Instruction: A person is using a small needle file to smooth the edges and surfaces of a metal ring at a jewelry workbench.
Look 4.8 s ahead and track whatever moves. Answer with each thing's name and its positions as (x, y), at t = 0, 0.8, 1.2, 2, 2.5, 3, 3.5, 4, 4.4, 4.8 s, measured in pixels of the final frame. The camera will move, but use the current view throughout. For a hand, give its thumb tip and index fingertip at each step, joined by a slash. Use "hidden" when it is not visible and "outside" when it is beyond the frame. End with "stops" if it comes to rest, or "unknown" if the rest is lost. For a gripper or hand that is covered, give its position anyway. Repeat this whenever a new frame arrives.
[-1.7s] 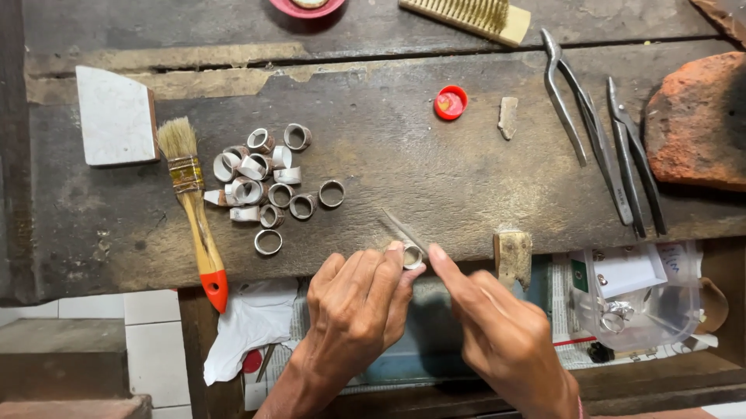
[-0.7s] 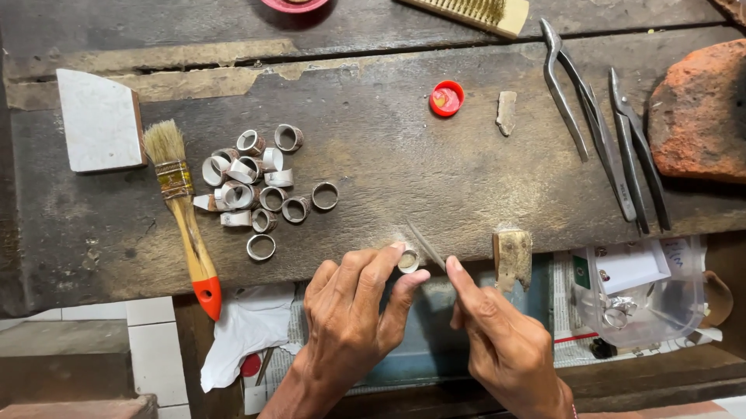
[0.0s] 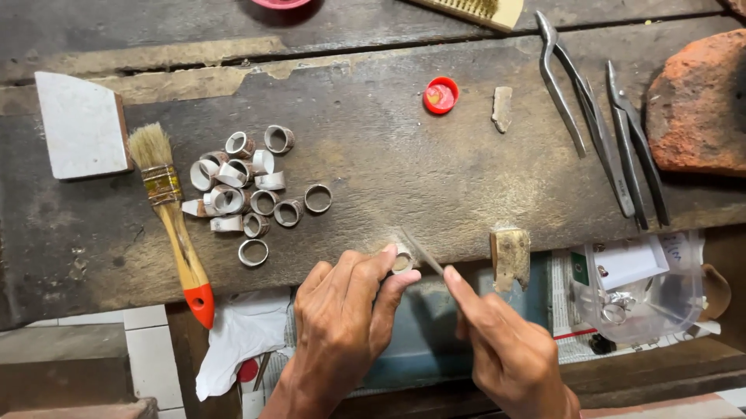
small needle file: (423, 253) (394, 241) (392, 233) (413, 259) (394, 239) (412, 258) (391, 233) (401, 251) (401, 248) (408, 256)
left hand: (416, 275)/(396, 253) (412, 269)/(395, 252) (413, 269)/(396, 250) (413, 269)/(392, 251) (410, 266)/(390, 249) (412, 268)/(390, 250) (402, 272)/(387, 247) stops
right hand: (467, 317)/(455, 275) (439, 295)/(425, 260) (439, 292)/(422, 253) (457, 309)/(438, 278) (447, 287)/(421, 257) (460, 312)/(439, 281) (440, 292)/(423, 255) (450, 300)/(426, 268) (458, 300)/(427, 267) (459, 313)/(436, 276)

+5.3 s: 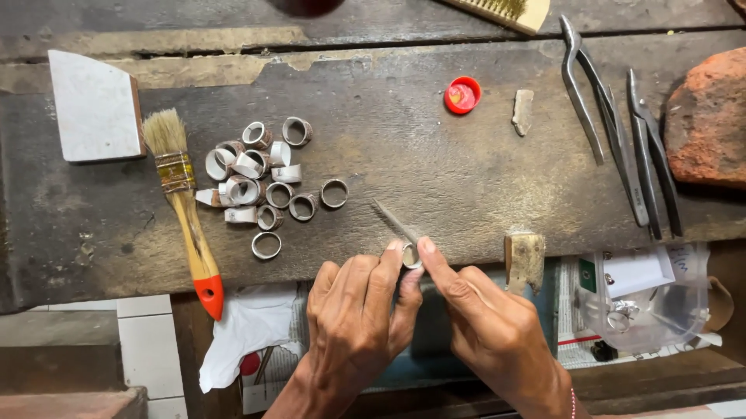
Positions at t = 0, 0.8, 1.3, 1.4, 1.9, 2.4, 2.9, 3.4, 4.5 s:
small needle file: (396, 222) (414, 240) (411, 253) (418, 259) (398, 240) (411, 250) (405, 236) (404, 240) (403, 256)
left hand: (417, 265)/(399, 245) (414, 273)/(402, 253) (415, 276)/(399, 256) (413, 276)/(399, 256) (414, 270)/(402, 254) (418, 274)/(401, 257) (414, 268)/(399, 260) (413, 268)/(399, 261) (403, 269)/(397, 266)
right hand: (451, 284)/(428, 248) (469, 307)/(448, 268) (464, 318)/(448, 278) (470, 321)/(455, 281) (464, 298)/(430, 265) (465, 313)/(446, 274) (463, 297)/(440, 260) (464, 301)/(435, 265) (462, 311)/(431, 282)

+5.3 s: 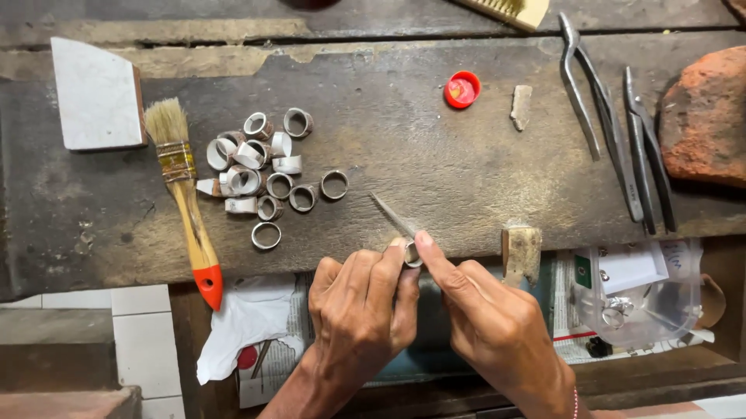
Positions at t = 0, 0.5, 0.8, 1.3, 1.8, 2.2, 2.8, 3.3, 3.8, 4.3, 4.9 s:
small needle file: (395, 216) (427, 224) (441, 255) (430, 261) (424, 241) (399, 222) (397, 220) (417, 252) (419, 246) (407, 228) (428, 236)
left hand: (413, 262)/(403, 245) (430, 264)/(404, 246) (430, 262)/(405, 244) (424, 262)/(402, 240) (421, 259)/(401, 244) (416, 253)/(404, 242) (417, 257)/(401, 243) (416, 257)/(399, 241) (414, 258)/(400, 241) (424, 262)/(398, 234) (414, 260)/(404, 237)
right hand: (451, 279)/(425, 241) (470, 290)/(457, 253) (491, 316)/(473, 278) (476, 319)/(461, 282) (477, 299)/(458, 264) (454, 280)/(432, 241) (448, 282)/(431, 241) (473, 314)/(451, 273) (472, 310)/(450, 270) (453, 293)/(438, 254) (460, 299)/(451, 260)

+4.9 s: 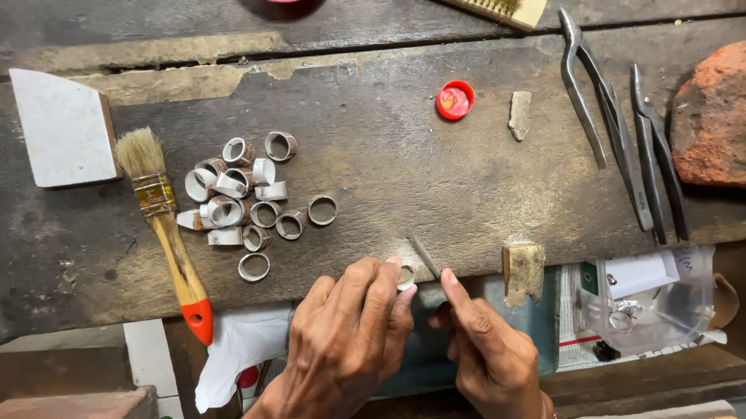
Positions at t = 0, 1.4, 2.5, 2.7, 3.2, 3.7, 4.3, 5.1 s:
small needle file: (424, 256) (407, 261) (409, 257) (418, 251) (420, 271) (397, 251) stops
right hand: (460, 322)/(449, 281) (457, 317)/(434, 283) (462, 318)/(438, 282) (468, 315)/(450, 272) (468, 333)/(450, 291) (459, 305)/(427, 273) (462, 308)/(427, 275) (442, 310)/(426, 273)

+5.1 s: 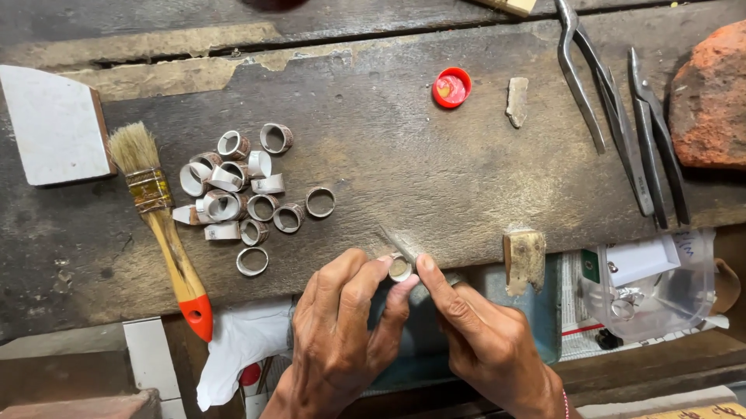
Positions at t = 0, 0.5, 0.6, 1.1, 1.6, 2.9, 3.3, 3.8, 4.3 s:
silver metal ring: (399, 268) (399, 266) (398, 267) (399, 267) (400, 269) (396, 272) (400, 271) (399, 276) (451, 316)
small needle file: (400, 246) (404, 250) (406, 257) (398, 245) (415, 269) (412, 268) (406, 239) (421, 249) (446, 278)
left hand: (407, 282)/(385, 262) (410, 278)/(390, 257) (409, 279)/(392, 257) (409, 275)/(392, 258) (410, 276)/(393, 257) (408, 282)/(390, 262) (408, 280)/(390, 263) (413, 289)/(391, 271) (449, 341)/(439, 306)
right hand: (443, 302)/(426, 264) (441, 303)/(426, 270) (447, 309)/(430, 278) (457, 296)/(421, 267) (470, 322)/(440, 293) (467, 328)/(434, 294) (451, 302)/(437, 262) (457, 295)/(448, 259) (478, 328)/(464, 303)

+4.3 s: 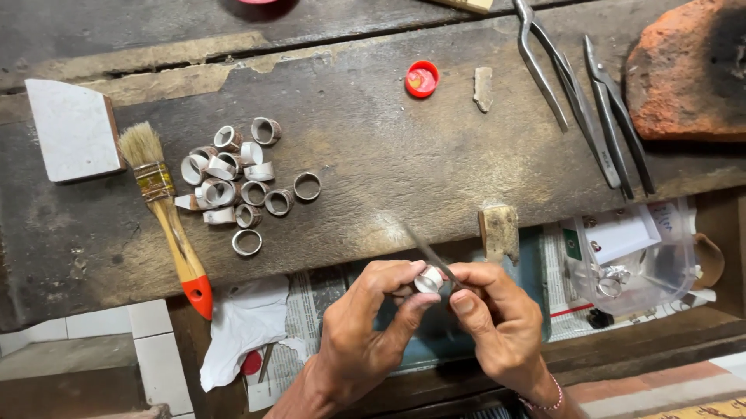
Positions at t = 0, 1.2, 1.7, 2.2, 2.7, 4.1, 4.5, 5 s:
silver metal ring: (429, 279) (435, 283) (432, 281) (394, 250) (392, 237) (388, 234) stops
small needle file: (430, 254) (422, 256) (418, 251) (427, 229) (412, 223) (395, 231) (389, 223) (402, 241)
left hand: (428, 303)/(417, 270) (440, 303)/(427, 272) (441, 300)/(427, 270) (399, 262)/(381, 238) (403, 252)/(380, 230) (393, 245)/(386, 243) (393, 245)/(385, 243) (397, 247)/(387, 249)
right hand: (460, 297)/(449, 277) (458, 290)/(450, 284) (455, 287)/(444, 276) (451, 280)/(456, 243) (448, 276)/(438, 242) (444, 271)/(418, 243) (439, 268)/(415, 238) (451, 288)/(428, 258)

